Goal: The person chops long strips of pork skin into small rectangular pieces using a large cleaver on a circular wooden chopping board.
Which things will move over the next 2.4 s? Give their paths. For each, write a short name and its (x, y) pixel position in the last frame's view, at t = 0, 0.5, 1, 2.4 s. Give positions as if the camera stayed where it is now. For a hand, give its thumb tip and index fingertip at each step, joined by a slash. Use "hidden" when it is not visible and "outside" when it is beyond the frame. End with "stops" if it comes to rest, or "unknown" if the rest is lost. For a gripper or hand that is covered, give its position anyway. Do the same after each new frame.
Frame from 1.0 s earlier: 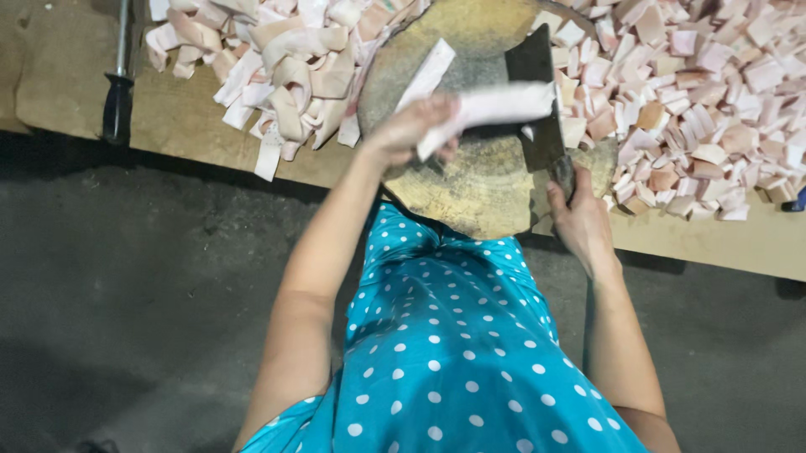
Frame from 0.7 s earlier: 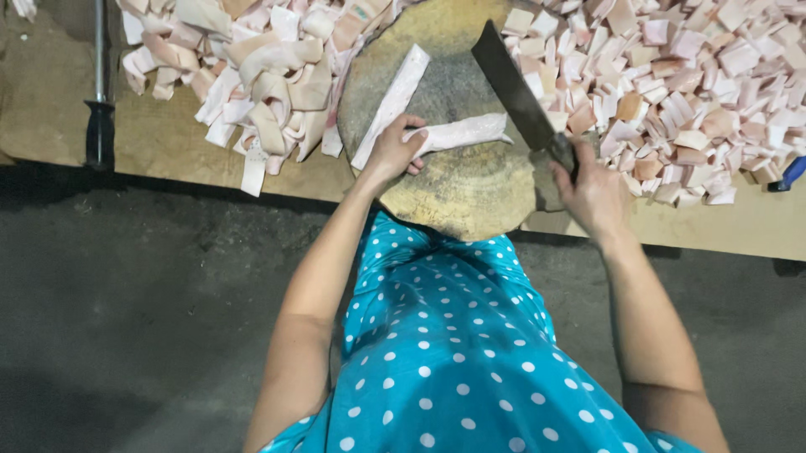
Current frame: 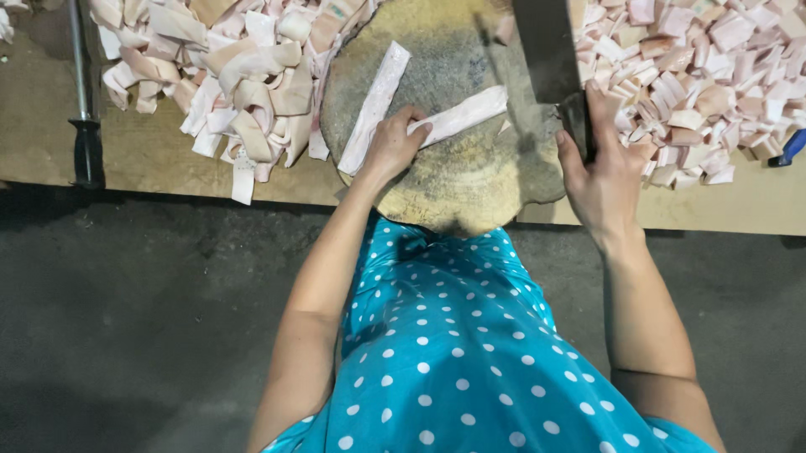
large cleaver: (552, 63) (499, 84) (489, 90) (539, 69)
long pork skin strip: (460, 116) (444, 122) (454, 121) (455, 123)
right hand: (564, 136)/(598, 94) (524, 158)/(538, 116) (513, 172)/(522, 129) (536, 161)/(565, 117)

